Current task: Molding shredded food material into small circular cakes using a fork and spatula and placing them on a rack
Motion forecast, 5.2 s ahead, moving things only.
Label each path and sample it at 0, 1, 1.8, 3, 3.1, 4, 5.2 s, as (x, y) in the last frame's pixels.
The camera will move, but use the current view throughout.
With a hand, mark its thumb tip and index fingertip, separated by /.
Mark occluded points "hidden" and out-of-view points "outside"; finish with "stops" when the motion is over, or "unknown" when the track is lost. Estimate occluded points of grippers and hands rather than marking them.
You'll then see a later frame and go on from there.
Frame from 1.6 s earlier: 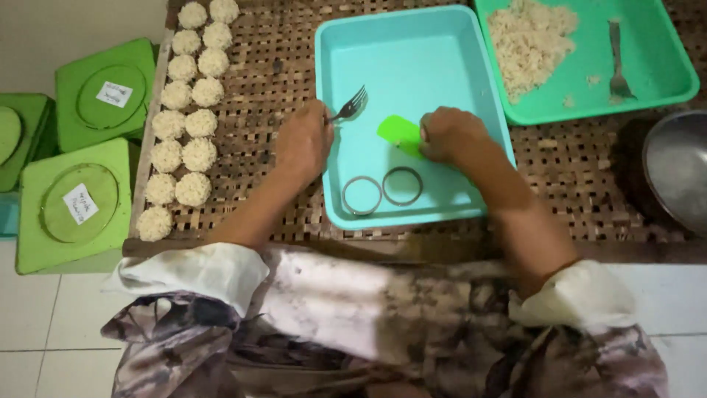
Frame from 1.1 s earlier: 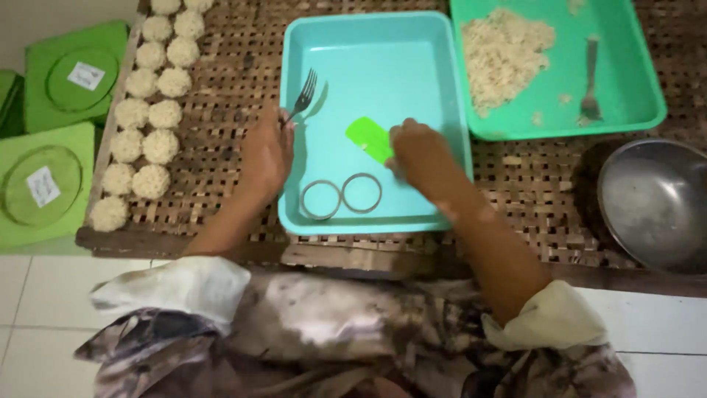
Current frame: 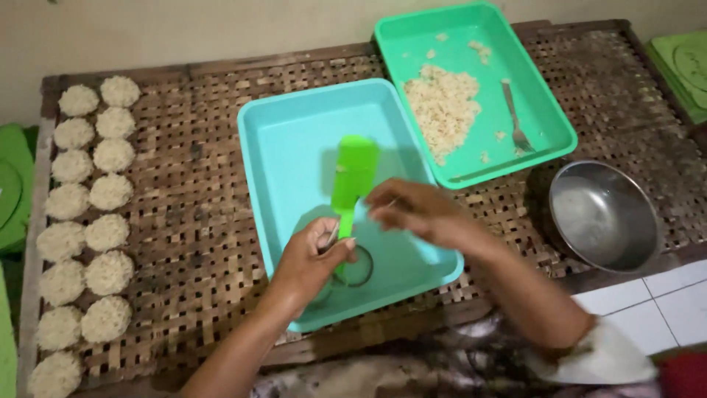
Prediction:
metal fork: (335, 232) (426, 150) (420, 149) (404, 119) (407, 118) (438, 129) (389, 49)
metal fork: (514, 116) (514, 116) (514, 116) (514, 116) (507, 128) (499, 96) (408, 21)
green spatula: (348, 205) (416, 145) (516, 93) (492, 105) (499, 96) (477, 91) (505, 61)
left hand: (352, 243)/(350, 232) (428, 177)/(434, 174) (421, 167)/(432, 169) (412, 130)/(421, 129) (417, 130)/(425, 128) (469, 114)/(458, 122) (398, 64)/(394, 70)
right hand: (375, 214)/(367, 202) (416, 166)/(419, 149) (505, 116)/(521, 103) (481, 134)/(491, 125) (485, 121)/(496, 125) (477, 114)/(471, 89) (516, 66)/(510, 61)

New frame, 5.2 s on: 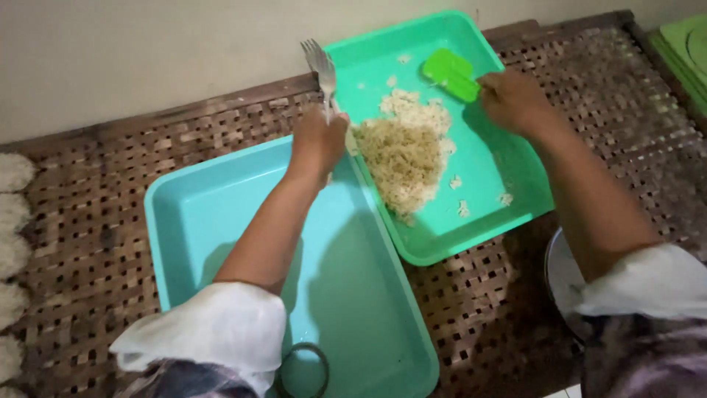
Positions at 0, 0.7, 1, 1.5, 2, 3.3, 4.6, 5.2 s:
metal fork: (328, 102) (328, 98) (336, 102) (339, 95) (337, 96) (338, 95) (265, 311) (242, 363)
metal fork: (327, 93) (328, 84) (334, 93) (341, 88) (338, 90) (336, 90) outside outside
green spatula: (475, 87) (414, 106) (495, 106) (445, 128) (463, 175) (464, 189) (437, 170) (485, 172)
pile of shredded food: (403, 155) (404, 164) (416, 184) (411, 178) (421, 201) (435, 215) (436, 213) (439, 220)
left hand: (340, 120)/(339, 122) (337, 119)/(336, 127) (344, 123)/(335, 127) (349, 114)/(336, 116) (348, 113)/(332, 114) (344, 110)/(334, 115) (289, 332)/(283, 337) (265, 389)/(263, 390)
right hand: (487, 93)/(481, 86) (436, 101)/(411, 102) (514, 112)/(492, 97) (457, 144)/(448, 144) (480, 166)/(459, 163) (481, 188)/(451, 184) (430, 186)/(434, 173) (430, 244)/(448, 206)

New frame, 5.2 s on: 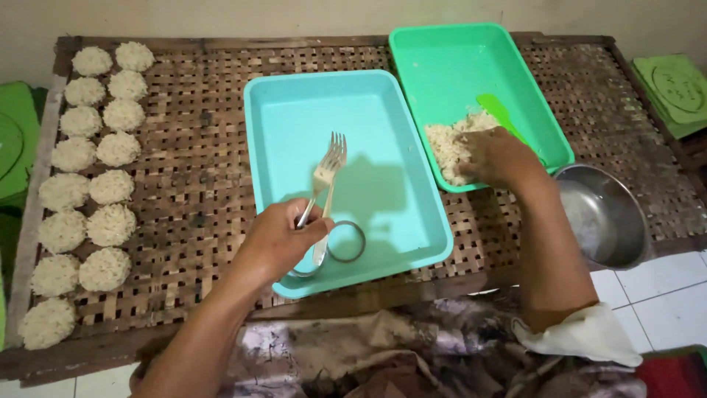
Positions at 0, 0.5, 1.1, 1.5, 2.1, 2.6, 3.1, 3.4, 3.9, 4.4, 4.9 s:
metal fork: (310, 205) (308, 209) (305, 210) (305, 210) (300, 210) (287, 205) (274, 207) (265, 200) (262, 199) (264, 199) (267, 200)
metal fork: (329, 197) (327, 201) (323, 202) (323, 202) (318, 201) (303, 196) (290, 200) (280, 194) (277, 193) (279, 193) (283, 194)
small clump of shredded food: hidden (500, 132) (501, 138) (496, 138) (493, 146) (492, 136) (485, 132) (334, 212) (251, 282) (282, 276) (282, 266)
left hand: (328, 225)/(321, 232) (324, 231)/(322, 239) (321, 233)/(319, 242) (322, 233)/(316, 243) (316, 233)/(314, 240) (301, 229)/(296, 237) (291, 228)/(288, 233) (283, 222)/(280, 226) stops
right hand: (453, 169)/(470, 145) (501, 146)/(509, 132) (501, 144)/(505, 144) (505, 139)/(503, 142) (497, 155)/(500, 144) (503, 152)/(501, 132) (507, 132)/(504, 114) (393, 214)/(358, 188) (301, 260)/(295, 261) (321, 280)/(290, 258) (354, 267)/(317, 219)

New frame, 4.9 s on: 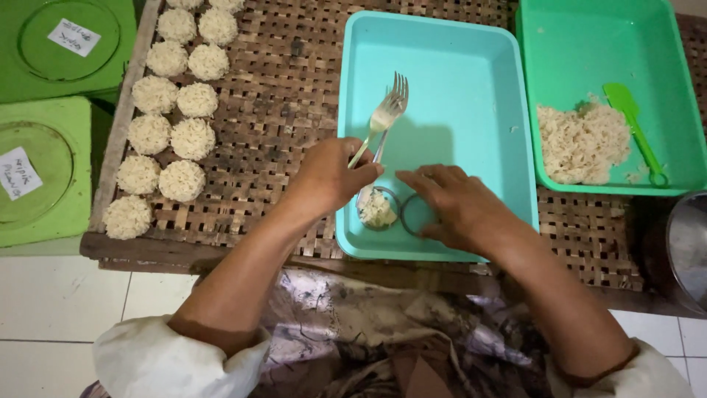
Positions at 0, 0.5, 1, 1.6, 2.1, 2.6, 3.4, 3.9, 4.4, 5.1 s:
metal fork: (366, 144) (381, 173) (337, 160) (316, 207) (335, 209) (327, 210) (334, 207) (335, 213) (339, 216) (329, 215)
metal fork: (383, 140) (392, 162) (476, 145) (416, 184) (407, 186) (419, 183) (411, 192) (423, 187) (407, 191) (414, 190)
left hand: (379, 174)/(371, 176) (399, 189)/(394, 195) (321, 165)/(342, 168) (295, 216)/(308, 203) (317, 217)/(331, 216) (310, 217)/(326, 213) (318, 205)/(330, 207) (327, 219)/(335, 218) (332, 218)/(342, 216) (311, 218)/(324, 214)
right hand: (428, 235)/(404, 177) (405, 181)/(395, 170) (458, 153)/(484, 144) (412, 180)/(412, 158) (403, 174)/(398, 167) (420, 172)/(411, 156) (413, 181)/(407, 164) (427, 173)/(420, 154) (414, 181)/(408, 161) (419, 178)/(411, 160)

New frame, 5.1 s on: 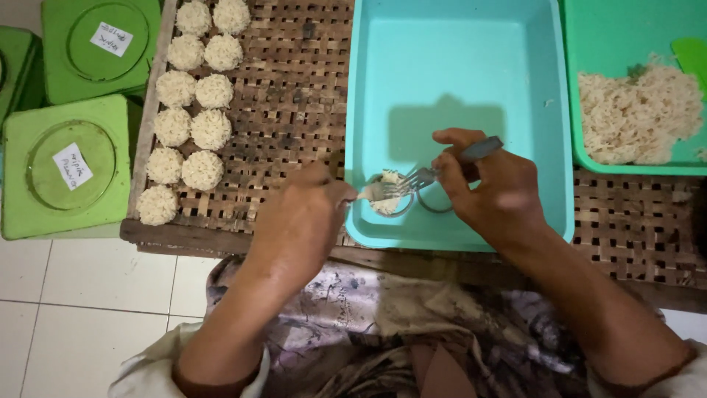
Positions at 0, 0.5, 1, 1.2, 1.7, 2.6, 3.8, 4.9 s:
left hand: (335, 201)/(349, 196) (336, 200)/(353, 199) (337, 208)/(351, 203) (336, 203)/(348, 201) (337, 209)/(352, 203) (352, 209)/(365, 208) (333, 204)/(350, 198) (343, 202)/(357, 196)
right hand: (450, 154)/(440, 135) (447, 158)/(439, 141) (450, 158)/(441, 140) (436, 165)/(431, 147) (441, 164)/(431, 149) (450, 155)/(442, 141) (440, 162)/(432, 156) (453, 154)/(447, 150)

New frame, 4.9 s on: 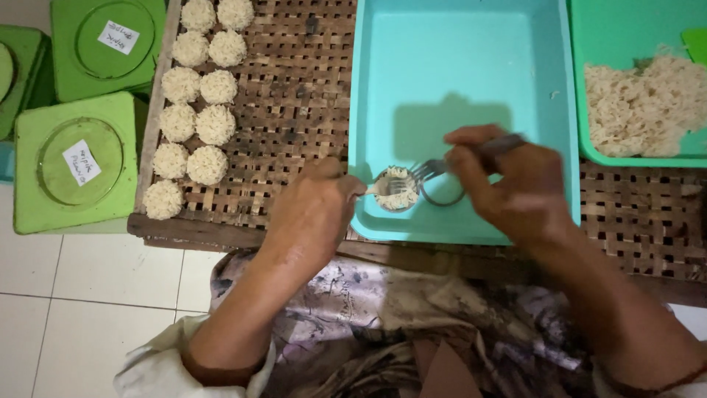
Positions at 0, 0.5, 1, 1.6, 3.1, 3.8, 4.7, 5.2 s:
metal fork: (362, 191) (368, 193) (347, 185) (347, 187) (340, 178) (334, 196) (343, 191) (352, 187)
metal fork: (458, 160) (443, 168) (449, 160) (443, 163) (463, 151) (444, 158) (453, 156) (461, 152)
left hand: (346, 198)/(360, 192) (348, 197)/(364, 195) (333, 196)/(343, 191) (335, 202)/(346, 195) (326, 181)/(339, 176) (320, 200)/(333, 192) (333, 195)/(339, 192) (326, 181)/(344, 175)
right hand: (456, 149)/(450, 145) (445, 160)/(435, 156) (452, 149)/(444, 148) (441, 155)/(432, 154) (457, 149)/(457, 137) (438, 150)/(432, 150) (450, 146)/(441, 141) (457, 147)/(454, 138)

